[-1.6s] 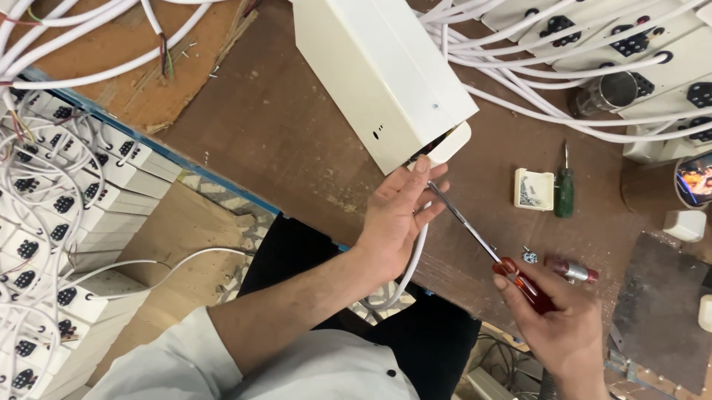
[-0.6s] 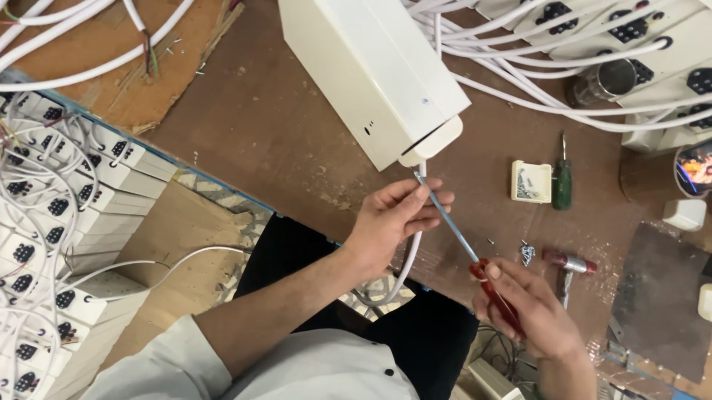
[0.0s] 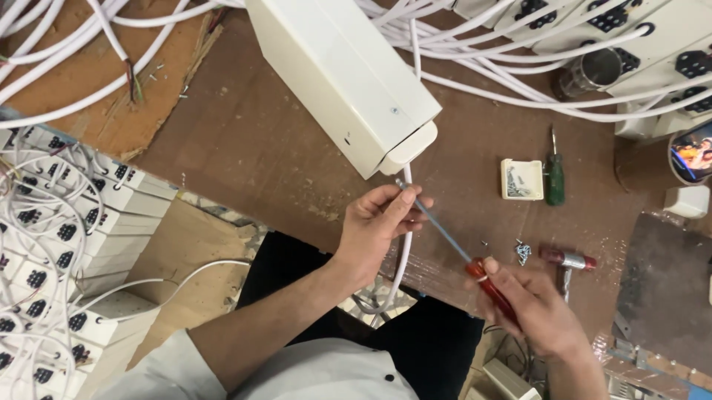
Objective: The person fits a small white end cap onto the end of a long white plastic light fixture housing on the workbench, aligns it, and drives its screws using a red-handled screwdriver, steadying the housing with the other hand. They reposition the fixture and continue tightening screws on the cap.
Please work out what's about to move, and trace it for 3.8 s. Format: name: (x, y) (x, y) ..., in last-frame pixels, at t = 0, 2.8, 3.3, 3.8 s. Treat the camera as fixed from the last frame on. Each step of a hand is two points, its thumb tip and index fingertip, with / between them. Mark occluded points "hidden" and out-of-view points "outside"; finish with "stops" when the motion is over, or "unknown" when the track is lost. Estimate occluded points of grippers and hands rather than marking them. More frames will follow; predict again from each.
long white fixture housing: (339, 76) hidden (354, 76) hidden
right hand: (494, 271)/(472, 289) (486, 283)/(489, 268) (482, 290)/(486, 276) (491, 273)/(472, 291)

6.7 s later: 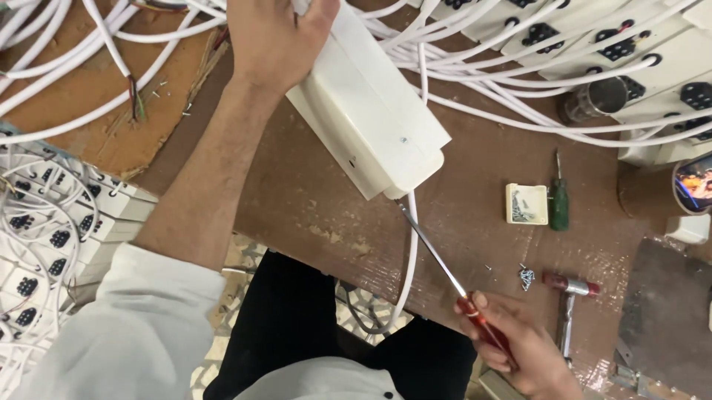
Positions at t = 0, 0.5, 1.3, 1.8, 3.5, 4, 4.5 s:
red-handled screwdriver: (463, 296) (471, 286) (469, 284) (466, 278) hidden hidden hidden
long white fixture housing: hidden (364, 100) (367, 96) (369, 93) hidden hidden (463, 148)
right hand: (481, 304)/(469, 321) (475, 306)/(486, 287) (478, 302)/(483, 291) (475, 303)/(479, 284) unknown

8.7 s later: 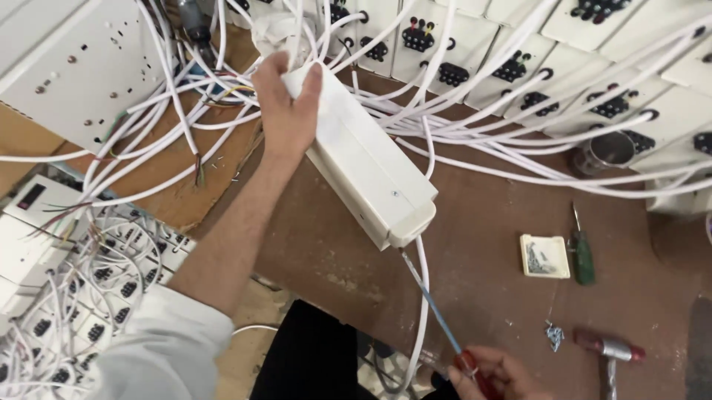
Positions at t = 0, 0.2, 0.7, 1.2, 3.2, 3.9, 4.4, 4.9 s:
red-handled screwdriver: hidden (471, 337) (481, 341) (503, 332) hidden (503, 346) (489, 362) (488, 364)
long white fixture housing: (358, 156) (367, 146) (367, 146) (367, 146) (378, 149) (371, 153) (344, 133) (371, 147)
small white end cap: (413, 224) (413, 224) (435, 220) (436, 224) (410, 230) (410, 230) (408, 208) (384, 150)
left hand: (315, 77)/(293, 62) (338, 194)/(338, 207) (414, 228)/(427, 234) (418, 230)/(431, 236) (315, 96)/(306, 89) (314, 98)/(305, 88) (369, 228)/(444, 173) (339, 176)/(415, 111)

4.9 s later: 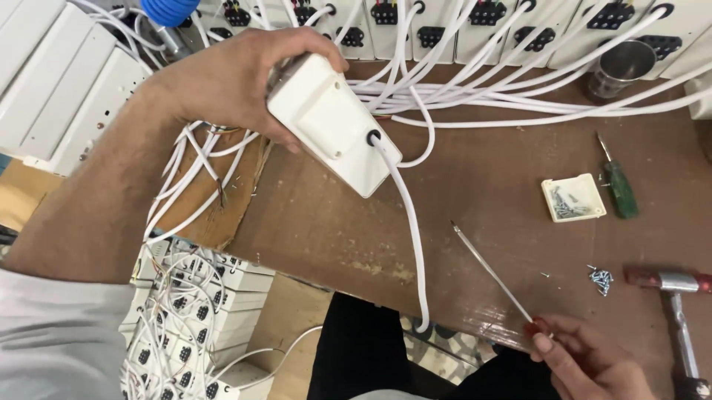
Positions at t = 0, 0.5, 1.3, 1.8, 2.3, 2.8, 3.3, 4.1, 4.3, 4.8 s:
red-handled screwdriver: (523, 311) (531, 312) (485, 304) (480, 290) (495, 302) (486, 299) (495, 295) (481, 302) (479, 302) (485, 300)
long white fixture housing: (332, 120) (341, 135) (338, 124) (339, 121) (345, 123) (343, 131) stops
small white end cap: (332, 118) (343, 133) (411, 186) stops
left hand: (295, 153)/(344, 71) (308, 172)/(354, 96) (383, 218)/(426, 142) (384, 219)/(425, 140) (394, 212)/(415, 141) (421, 225)/(430, 233) (415, 225)/(426, 226) (409, 225)/(423, 224) (407, 225)/(423, 221) (406, 223)/(422, 218)
right hand: (545, 342)/(545, 327) (544, 345)/(548, 324) (497, 334)/(499, 305) (504, 322)/(497, 298) (498, 325)/(512, 300) (497, 323)/(504, 299) (507, 325)/(515, 298) (501, 337)/(498, 308) (488, 330)/(497, 301) (506, 337)/(505, 304)

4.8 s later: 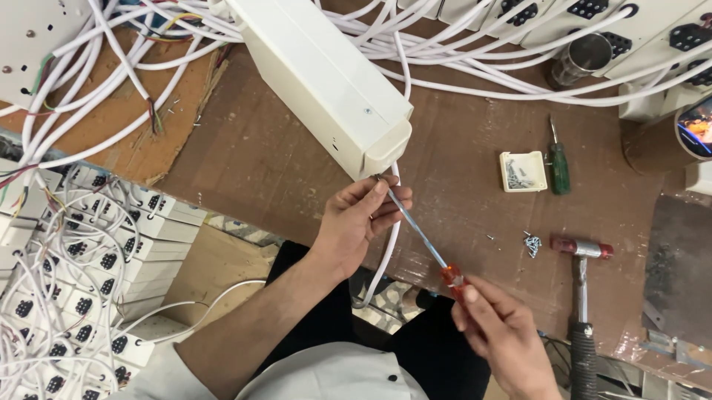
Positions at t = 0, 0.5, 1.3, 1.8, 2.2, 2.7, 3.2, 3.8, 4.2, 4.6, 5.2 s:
red-handled screwdriver: (443, 263) (440, 256) (437, 267) (450, 278) (449, 285) (449, 290) (450, 273) (444, 267) (444, 246) stops
left hand: (379, 185)/(394, 182) (375, 181)/(390, 176) (376, 184)/(392, 179) (376, 193)/(391, 185) (376, 193)/(389, 193) (378, 197)/(391, 198) (365, 180)/(380, 176) (370, 168)/(372, 169) (366, 161)/(374, 172) (371, 170)/(375, 166) (375, 182)/(391, 177)
right hand: (460, 296)/(460, 267) (458, 289)/(462, 262) (458, 294)/(455, 270) (454, 305)/(473, 281) (450, 313)/(467, 288) (463, 319)/(466, 295) (454, 298)/(468, 275) (451, 291)/(464, 266) (454, 270)/(463, 241) (457, 265)/(466, 237) (466, 259)/(455, 253)

